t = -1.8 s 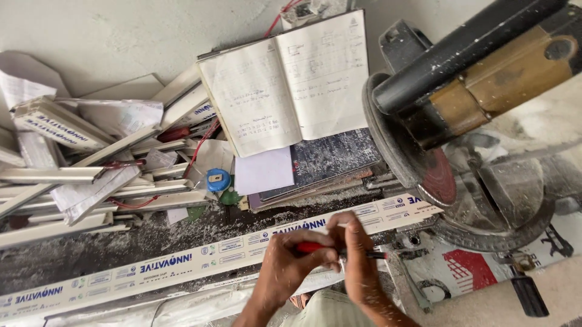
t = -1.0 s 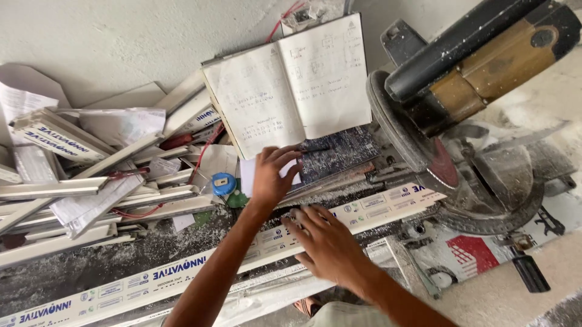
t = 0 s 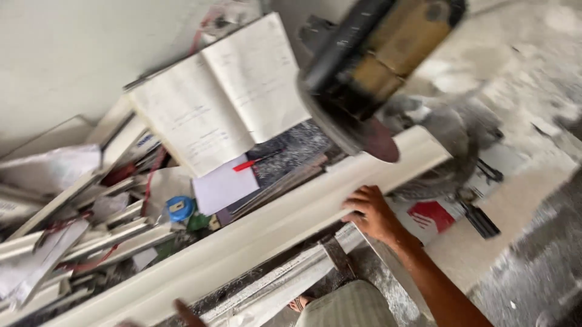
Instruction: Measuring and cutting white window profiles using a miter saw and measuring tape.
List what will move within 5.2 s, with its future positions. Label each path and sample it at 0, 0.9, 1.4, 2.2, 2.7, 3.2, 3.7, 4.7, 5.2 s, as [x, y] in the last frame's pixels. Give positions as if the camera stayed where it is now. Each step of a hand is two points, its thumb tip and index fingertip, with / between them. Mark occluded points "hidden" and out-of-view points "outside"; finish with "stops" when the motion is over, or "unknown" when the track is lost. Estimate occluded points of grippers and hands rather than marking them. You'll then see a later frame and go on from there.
long white window profile: [227, 256] [286, 234] [303, 234] [258, 280] [216, 283] [193, 294] [187, 291] [216, 243] [216, 243]
blue and white tape measure: [179, 208] [179, 208] [179, 208] [179, 208] [179, 208] [179, 208] [190, 209] outside hidden
right hand: [343, 223]/[345, 212] [460, 158]/[461, 144] [466, 151]/[468, 138] [437, 190]/[452, 152] [448, 205]/[460, 183] [405, 204]/[413, 178] [400, 201]/[411, 172] [298, 292]/[287, 294] unknown

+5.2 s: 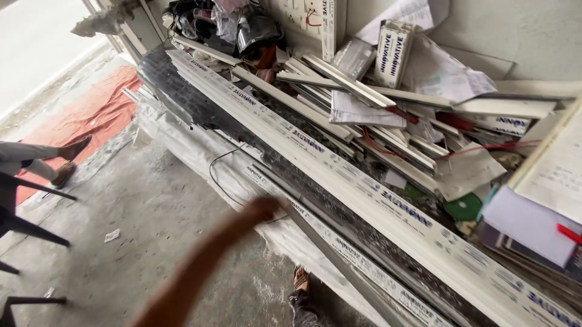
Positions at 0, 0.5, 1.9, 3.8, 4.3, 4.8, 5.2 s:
blue and white tape measure: hidden hidden hidden outside outside outside [505, 298]
left hand: [301, 209]/[301, 210] [219, 97]/[226, 101] [220, 95]/[226, 99] unknown

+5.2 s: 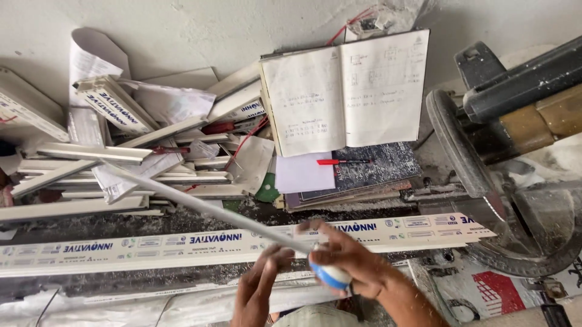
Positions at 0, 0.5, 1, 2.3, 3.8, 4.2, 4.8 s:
long white window profile: [241, 246] [241, 246] [258, 264] [297, 212] [287, 203] [283, 205] [275, 208]
blue and white tape measure: [331, 271] [400, 154] [404, 137] stops
miter saw head with red blade: [509, 127] [509, 127] [509, 127] [509, 127] [509, 127] [509, 127] [536, 115]
left hand: [270, 263]/[289, 252] [214, 274]/[204, 243] [198, 274]/[201, 261] [453, 229]/[452, 189] [455, 224]/[451, 181] [461, 221]/[447, 180] [455, 227]/[438, 188]
right hand: [315, 254]/[300, 233] [394, 163]/[404, 149] [378, 270]/[380, 247] [550, 208]/[557, 194] [560, 202]/[568, 190] [557, 200]/[564, 187] [581, 76]/outside

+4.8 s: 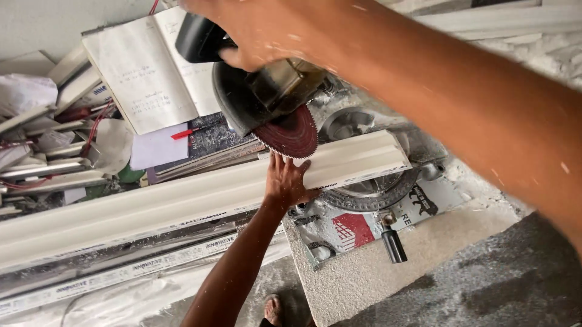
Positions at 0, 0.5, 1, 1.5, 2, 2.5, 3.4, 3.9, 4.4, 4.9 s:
long white window profile: [182, 203] [172, 201] [168, 200] [165, 202] [161, 199] [163, 199] [162, 195] [159, 195] [156, 197] [154, 190]
miter saw head with red blade: [268, 77] [285, 84] [331, 111] [331, 116] [329, 120] [329, 123] [335, 128] [339, 127] [341, 130] [350, 131]
left hand: [320, 195]/[308, 161] [321, 196]/[308, 162] [316, 192]/[310, 144] [317, 190]/[309, 142] [317, 190]/[307, 140] [312, 189]/[309, 140] [312, 187]/[302, 134] [313, 184]/[302, 134] [309, 181]/[300, 135] [308, 178]/[289, 147]
right hand: [238, 36]/[243, 11] [249, 95]/[251, 70] [319, 158]/[320, 132] [326, 153]/[327, 139] [334, 160]/[335, 143] [335, 162]/[340, 144] [347, 173]/[352, 168] [351, 174]/[354, 169] [351, 167]/[362, 171] [356, 165]/[360, 158]

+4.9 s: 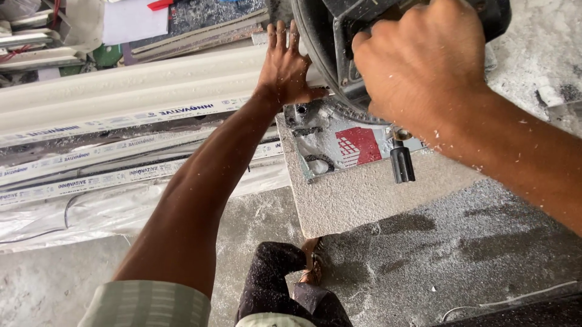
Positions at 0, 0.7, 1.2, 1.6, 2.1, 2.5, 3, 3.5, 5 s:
long white window profile: [150, 90] [147, 88] [147, 86] [151, 86] [158, 81] [156, 80] [161, 82] [313, 41] [166, 86]
miter saw head with red blade: [391, 32] [399, 30] [409, 30] [415, 32] outside outside outside outside outside
short white profile offcut: hidden hidden hidden hidden [405, 54] [405, 54] [406, 62] outside hidden
left hand: [327, 96]/[309, 57] [327, 92]/[307, 48] [328, 92]/[312, 50] [328, 93]/[312, 51] [325, 94]/[318, 37] [321, 98]/[311, 59] [315, 92]/[302, 54] [312, 73]/[300, 32] [344, 92]/[334, 49]
right hand: [395, 64]/[402, 54] [395, 67]/[398, 55] [401, 86]/[404, 53] [413, 91]/[411, 68] outside unknown

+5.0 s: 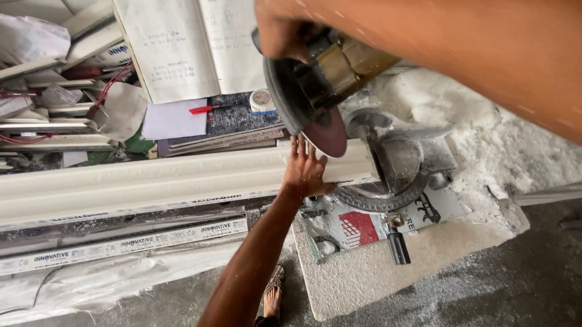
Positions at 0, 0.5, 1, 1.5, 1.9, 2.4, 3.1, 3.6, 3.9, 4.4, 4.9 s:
long white window profile: [177, 182] [183, 179] [184, 181] [188, 181] [186, 176] [185, 175] [188, 169] [191, 169] [192, 172] [182, 170] [178, 176]
miter saw head with red blade: [323, 73] [334, 99] [332, 107] [336, 114] [340, 118] [351, 128] [368, 138] [375, 152] [376, 156] [337, 128] [335, 117]
left hand: [336, 188]/[325, 151] [332, 183]/[327, 136] [336, 182]/[328, 136] [338, 182]/[329, 138] [335, 182]/[330, 137] [334, 182]/[330, 136] [336, 181]/[324, 141] [335, 180]/[326, 145] [334, 180]/[323, 144] [332, 180]/[325, 138] [328, 186]/[325, 144]
right hand: [289, 78]/[287, 52] [353, 154]/[357, 130] [352, 168]/[364, 144] [356, 168]/[369, 150] [360, 170]/[370, 152] [374, 184]/[385, 168] [391, 188]/[400, 176] [398, 190]/[399, 177] [397, 195]/[396, 178] [402, 164]/[410, 146] [360, 148]/[367, 130]

